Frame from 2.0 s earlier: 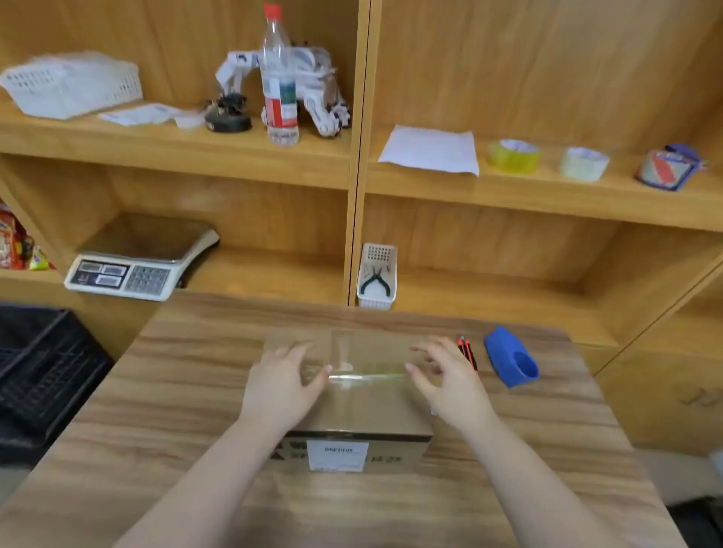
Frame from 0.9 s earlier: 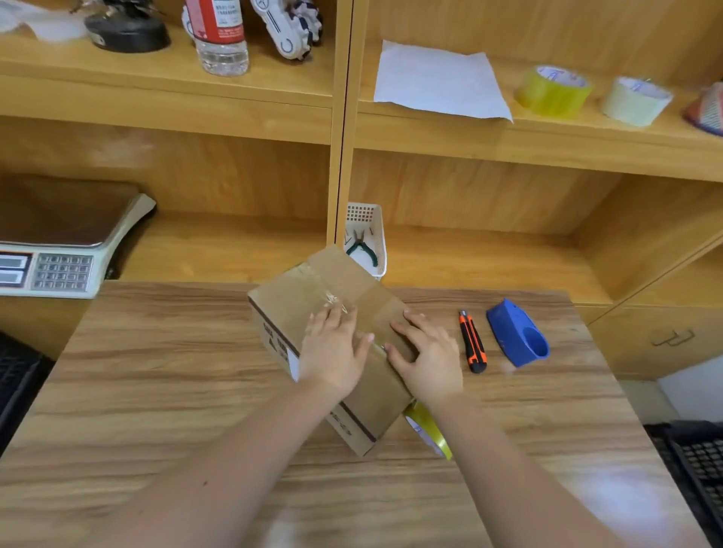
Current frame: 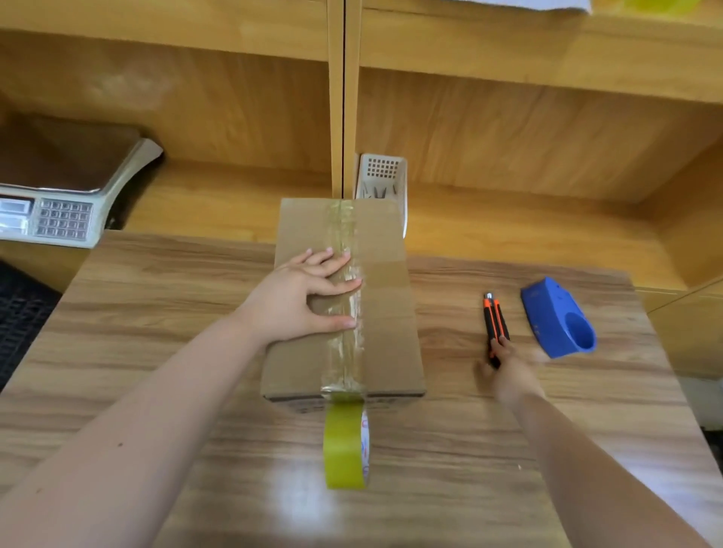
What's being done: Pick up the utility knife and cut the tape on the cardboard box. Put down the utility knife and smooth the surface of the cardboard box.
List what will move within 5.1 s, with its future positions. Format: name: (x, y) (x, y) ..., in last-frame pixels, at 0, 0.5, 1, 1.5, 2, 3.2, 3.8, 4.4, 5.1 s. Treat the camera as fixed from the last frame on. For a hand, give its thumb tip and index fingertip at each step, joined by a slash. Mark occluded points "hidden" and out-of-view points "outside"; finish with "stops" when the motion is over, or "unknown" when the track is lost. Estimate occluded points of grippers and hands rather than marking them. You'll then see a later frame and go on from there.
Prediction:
yellow tape roll: (346, 445) (346, 445) (346, 445) (350, 446) (343, 489) (354, 497) (354, 517) (319, 472) (309, 504)
orange and black utility knife: (496, 328) (496, 354) (494, 376) (465, 421) (426, 451) (430, 453) (469, 453) (483, 473) (458, 491)
left hand: (355, 322)/(362, 279) (358, 322)/(360, 281) (316, 381)/(336, 360) (355, 447)/(355, 463) (354, 467)/(322, 508) (367, 471)/(353, 481) (371, 481)/(343, 517) (321, 505)/(314, 481) (231, 391)/(241, 348)
right hand: (482, 365)/(492, 344) (476, 378)/(489, 385) (489, 412)/(475, 376) (483, 438)/(479, 440) (431, 455)/(481, 459) (431, 444)/(470, 437) (466, 450)/(506, 441) (493, 461)/(485, 483) (459, 383)/(462, 376)

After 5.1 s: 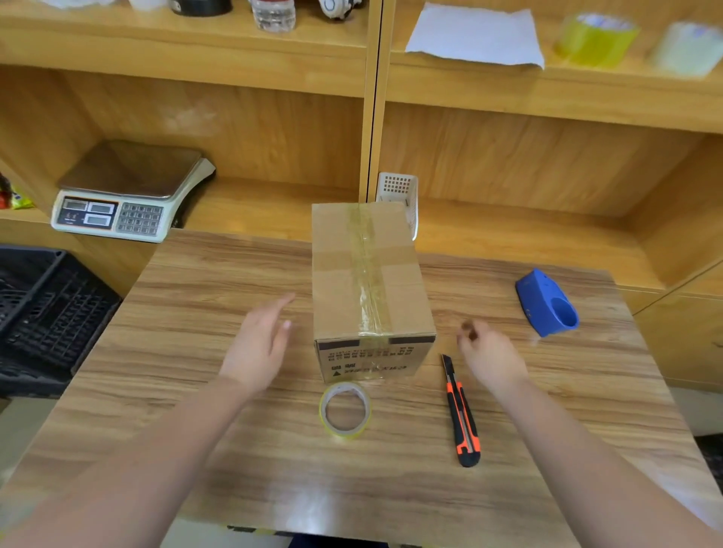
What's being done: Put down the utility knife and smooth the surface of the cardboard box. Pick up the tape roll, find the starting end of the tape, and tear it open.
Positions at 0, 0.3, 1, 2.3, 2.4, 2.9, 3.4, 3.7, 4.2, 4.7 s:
yellow tape roll: (345, 409) (345, 409) (345, 409) (346, 409) (345, 410) (351, 401) (364, 406) (375, 355) (386, 248) (400, 134)
left hand: (293, 319)/(299, 294) (373, 316)/(375, 285) (371, 335)/(369, 281) (356, 437)/(360, 410) (361, 441)/(358, 415) (367, 414)/(364, 404) (368, 391)/(365, 388) (376, 326)/(373, 333) (373, 213)/(374, 227) (429, 102)/(406, 88)
right hand: (458, 330)/(461, 329) (385, 324)/(382, 297) (374, 340)/(378, 291) (379, 431)/(379, 395) (370, 441)/(376, 396) (374, 418)/(375, 394) (378, 381)/(376, 385) (386, 314)/(384, 319) (390, 195)/(385, 201) (425, 58)/(417, 67)

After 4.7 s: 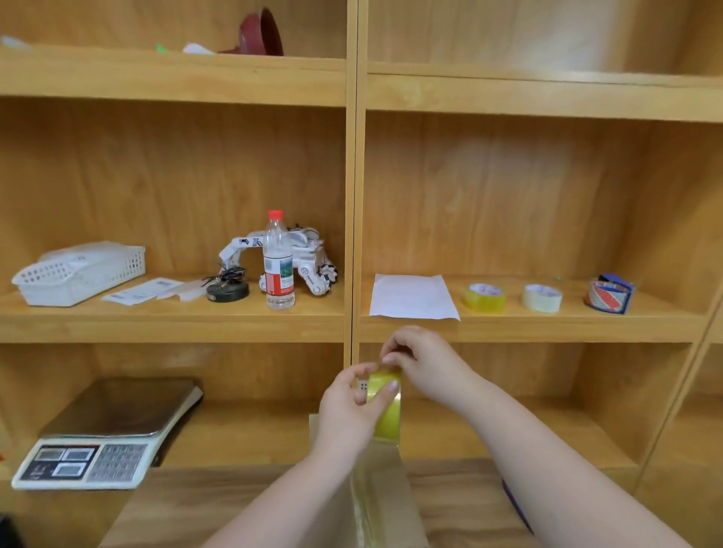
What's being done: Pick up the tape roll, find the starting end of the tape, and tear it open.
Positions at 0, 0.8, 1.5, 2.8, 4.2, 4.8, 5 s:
yellow tape roll: (383, 406) (380, 380) (386, 392) (391, 380) (381, 382) (480, 380) (534, 403)
left hand: (396, 380)/(380, 370) (370, 326)/(375, 336) (384, 331)/(384, 336) (388, 336)/(390, 327) (390, 354)/(381, 346) (478, 376)/(475, 353) (533, 402)/(531, 377)
right hand: (389, 354)/(386, 360) (394, 318)/(393, 290) (402, 332)/(415, 306) (400, 331)/(397, 327) (395, 340)/(394, 343) (509, 361)/(496, 370) (538, 388)/(536, 388)

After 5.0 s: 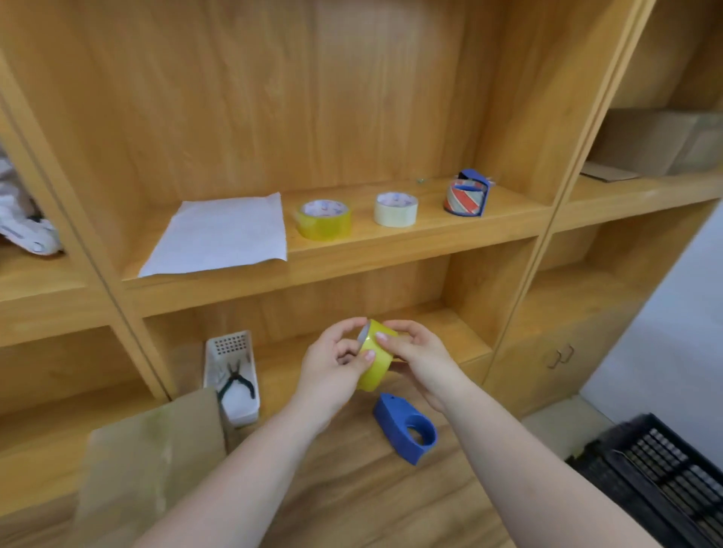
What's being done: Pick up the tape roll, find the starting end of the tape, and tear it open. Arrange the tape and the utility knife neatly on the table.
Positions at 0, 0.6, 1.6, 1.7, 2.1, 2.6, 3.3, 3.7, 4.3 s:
yellow tape roll: (374, 355) (451, 383) (452, 416) stops
orange and black utility knife: hidden hidden outside outside outside outside outside (358, 531) (366, 447)
left hand: (370, 357)/(367, 324) (449, 391)/(461, 377) (356, 455)/(358, 434) (342, 488)/(345, 464) outside outside outside (345, 498)/(352, 498) (350, 433)/(353, 436)
right hand: (376, 337)/(380, 330) (477, 400)/(457, 376) (407, 517)/(396, 492) outside/(380, 533) outside outside outside (361, 538)/(363, 509) (371, 467)/(377, 460)

